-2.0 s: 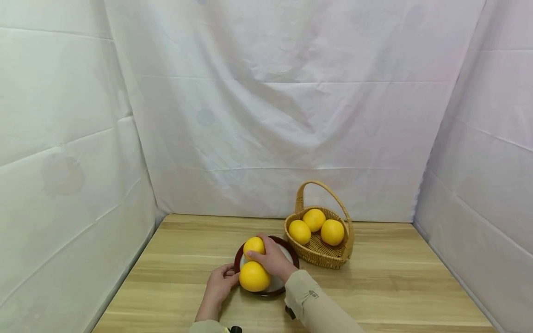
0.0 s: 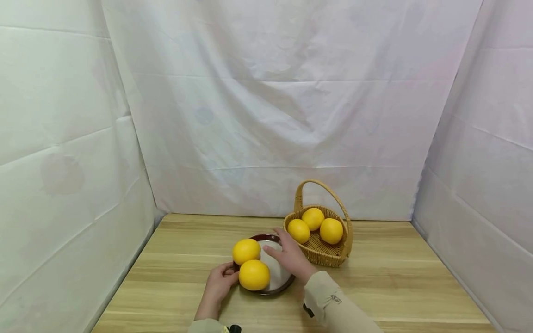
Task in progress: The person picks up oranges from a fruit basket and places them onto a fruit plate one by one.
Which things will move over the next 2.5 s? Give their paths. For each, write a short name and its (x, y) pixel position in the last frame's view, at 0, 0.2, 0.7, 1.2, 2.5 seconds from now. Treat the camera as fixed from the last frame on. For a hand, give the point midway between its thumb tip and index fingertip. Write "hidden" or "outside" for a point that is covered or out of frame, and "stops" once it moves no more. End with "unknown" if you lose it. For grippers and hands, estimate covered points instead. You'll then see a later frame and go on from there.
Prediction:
right hand: (269, 238) (271, 238) (276, 235) (281, 233) (296, 229)

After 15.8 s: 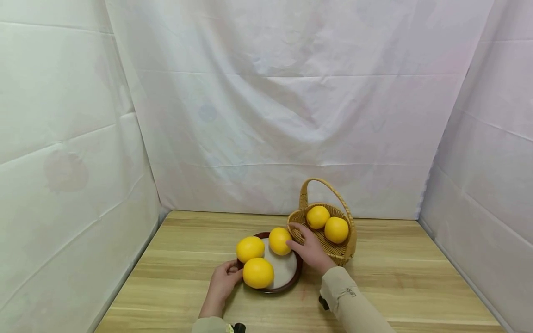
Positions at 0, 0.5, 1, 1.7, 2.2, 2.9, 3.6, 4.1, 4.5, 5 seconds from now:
right hand: (288, 234) (292, 230) (300, 225) (309, 223) (313, 220) (329, 221) (334, 223) (331, 224) (329, 225) (325, 229)

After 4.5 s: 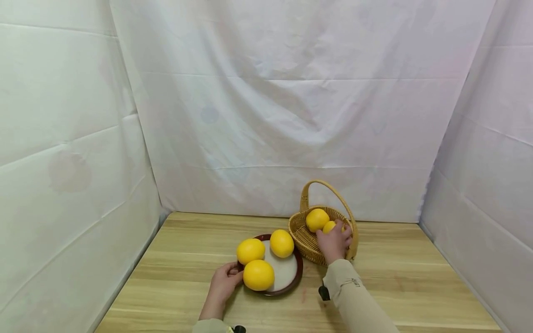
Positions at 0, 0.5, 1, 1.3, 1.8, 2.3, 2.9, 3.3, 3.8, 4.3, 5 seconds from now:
yellow orange: (333, 232) (331, 234) (332, 235) (331, 232) (329, 231) (325, 231) (321, 232) (319, 233) stops
right hand: (329, 227) (326, 231) (328, 231) (329, 229) (329, 228) (329, 227) (324, 228) (321, 230) (320, 234) stops

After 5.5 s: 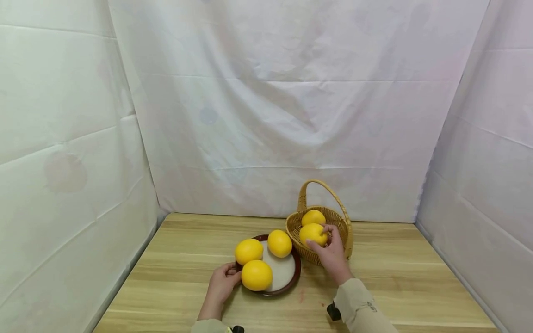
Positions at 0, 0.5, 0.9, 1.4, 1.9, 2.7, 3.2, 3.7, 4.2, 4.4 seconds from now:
yellow orange: (313, 236) (309, 239) (306, 243) (305, 246) (300, 253) (295, 258) (292, 261) (290, 263) stops
right hand: (316, 238) (312, 242) (307, 246) (305, 250) (300, 256) (295, 261) (292, 264) (287, 268) (287, 264) (284, 263)

